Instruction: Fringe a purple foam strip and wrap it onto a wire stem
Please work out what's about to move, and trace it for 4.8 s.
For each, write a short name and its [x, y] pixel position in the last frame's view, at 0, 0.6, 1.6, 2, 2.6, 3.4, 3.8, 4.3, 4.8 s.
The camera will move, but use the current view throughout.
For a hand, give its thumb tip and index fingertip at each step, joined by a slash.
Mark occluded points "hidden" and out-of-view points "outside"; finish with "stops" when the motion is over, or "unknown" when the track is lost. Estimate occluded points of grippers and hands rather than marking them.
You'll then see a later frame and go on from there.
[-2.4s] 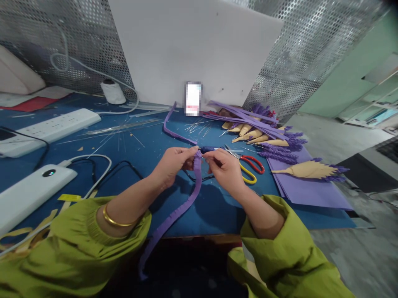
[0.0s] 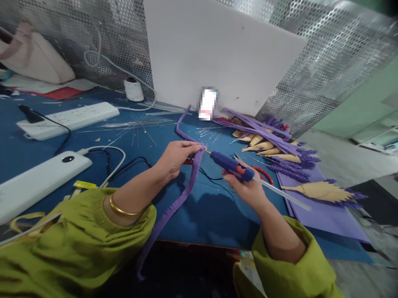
blue hot glue gun: [231, 165] [228, 166] [225, 168] [226, 168] [225, 169] [223, 171] [224, 171] [227, 167] [231, 163]
right hand: [221, 176]/[225, 174] [218, 175]/[226, 177] [217, 177]/[231, 181] [217, 175]/[231, 180] [216, 178]/[231, 183] [214, 179]/[231, 184] [215, 181]/[228, 184] [221, 173]/[225, 182] [228, 167]/[226, 179]

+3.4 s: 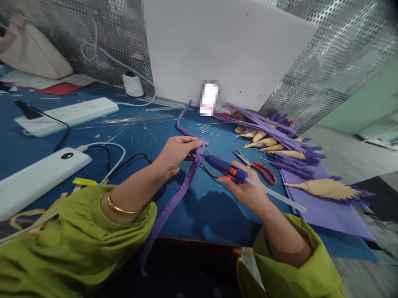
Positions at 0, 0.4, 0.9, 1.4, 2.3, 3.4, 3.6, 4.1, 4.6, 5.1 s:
fringed purple foam strip: [173, 203] [173, 203] [177, 203] [178, 203] [181, 204] [181, 207] [181, 207] [181, 206] [179, 207] [183, 208]
thin wire stem: hidden hidden hidden hidden [226, 177] [225, 179] [225, 179] [224, 178] [226, 176] [235, 184]
blue hot glue gun: [225, 168] [226, 168] [230, 163] [233, 159] [235, 158] [234, 160] [234, 161] [234, 161] [254, 151] [227, 156]
right hand: [216, 176]/[233, 181] [217, 178]/[230, 181] [223, 170]/[227, 179] [230, 163]/[228, 176] [234, 160]/[230, 175] [232, 164]/[229, 176] [230, 165]/[229, 178] [231, 165]/[228, 178] [260, 154]/[243, 164] [225, 160]/[225, 160]

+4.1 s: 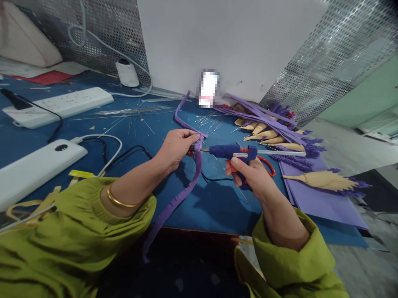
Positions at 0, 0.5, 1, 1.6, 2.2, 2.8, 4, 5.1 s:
fringed purple foam strip: [179, 198] [177, 198] [182, 200] [188, 204] [183, 200] [184, 200] [180, 200] [180, 197]
thin wire stem: [223, 171] [225, 168] [233, 175] [239, 186] [237, 181] hidden hidden [237, 182]
blue hot glue gun: [233, 152] [254, 142] [226, 148] [221, 145] stops
left hand: [202, 136]/[204, 139] [202, 133]/[201, 137] [206, 135]/[205, 138] [220, 150]/[223, 151] [214, 142]/[217, 143] [215, 142]/[214, 151] [215, 150]/[211, 155] [215, 152]/[212, 156]
right hand: [230, 157]/[227, 170] [259, 145]/[242, 156] [224, 152]/[224, 153] [221, 155]/[220, 157] [214, 145]/[214, 149] [217, 147]/[218, 150] [216, 153]/[212, 157] [214, 152]/[216, 155]

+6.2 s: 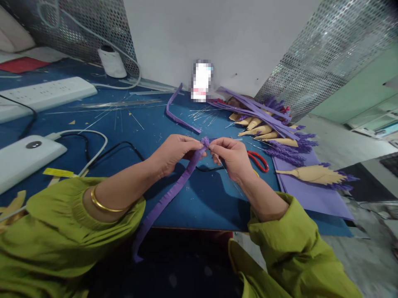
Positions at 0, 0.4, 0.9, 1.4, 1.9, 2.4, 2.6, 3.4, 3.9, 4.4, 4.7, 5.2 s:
fringed purple foam strip: [167, 198] [168, 197] [168, 197] [166, 197] [167, 196] [168, 196] [169, 196] [167, 193] [167, 195] [163, 192] stops
thin wire stem: [231, 180] [231, 180] [230, 181] [230, 182] [227, 183] [228, 180] [228, 179] [228, 175] [227, 179] [226, 184] [225, 187] [223, 180]
left hand: [206, 147]/[207, 151] [206, 149]/[208, 153] [206, 144]/[204, 152] [202, 144]/[203, 151] [205, 142]/[203, 147] [207, 142]/[203, 147] [207, 144]/[203, 148] [206, 144]/[206, 149] [205, 148]/[203, 151] [204, 144]/[199, 149] [200, 142]/[198, 149] [202, 138]/[199, 145]
right hand: [209, 146]/[211, 148] [214, 149]/[211, 153] [209, 151]/[202, 153] [204, 153]/[208, 156] [203, 154]/[207, 156] [206, 151]/[203, 149] [206, 151]/[203, 150] [209, 148]/[210, 147] [213, 149]/[207, 151] [208, 154]/[200, 146] [208, 155]/[199, 148] [207, 155]/[205, 155]

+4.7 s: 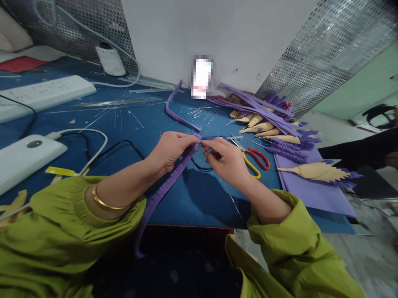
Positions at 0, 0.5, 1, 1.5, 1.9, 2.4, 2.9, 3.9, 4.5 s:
thin wire stem: [225, 185] [223, 178] [222, 179] [221, 177] [221, 177] [217, 168] [219, 171] stops
blue hot glue gun: [214, 138] [214, 138] [214, 138] [214, 140] [217, 135] [229, 137] [221, 147] [217, 150] [215, 152]
left hand: [199, 140]/[198, 147] [201, 135]/[198, 142] [202, 139]/[199, 144] [202, 138]/[199, 141] [201, 137]/[200, 142] [195, 132]/[194, 135] stops
right hand: [208, 153]/[199, 146] [206, 153]/[205, 152] [206, 154]/[204, 154] [219, 139]/[226, 146] [219, 138]/[223, 145] [224, 146]/[222, 151] [214, 158]/[223, 159] [211, 161]/[223, 163] [210, 164]/[218, 164]

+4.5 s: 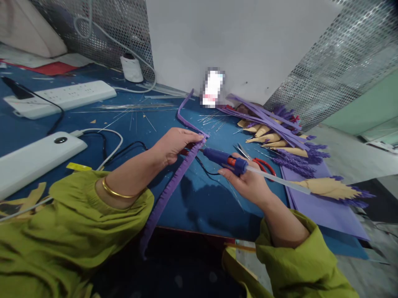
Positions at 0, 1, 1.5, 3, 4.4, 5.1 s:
fringed purple foam strip: [167, 193] [167, 194] [167, 194] [174, 196] stops
thin wire stem: [226, 180] [227, 181] [224, 176] [237, 190] hidden [237, 194]
blue hot glue gun: [225, 160] [222, 166] [240, 155] [226, 145] stops
left hand: [206, 138]/[204, 141] [207, 138]/[204, 140] [206, 137]/[204, 141] [221, 155]/[221, 154] [221, 157]/[212, 164] [216, 158]/[214, 168]
right hand: [219, 171]/[226, 171] [215, 177]/[229, 179] [234, 164]/[231, 164] [219, 159]/[220, 161] [222, 161]/[218, 167] [216, 160]/[219, 163]

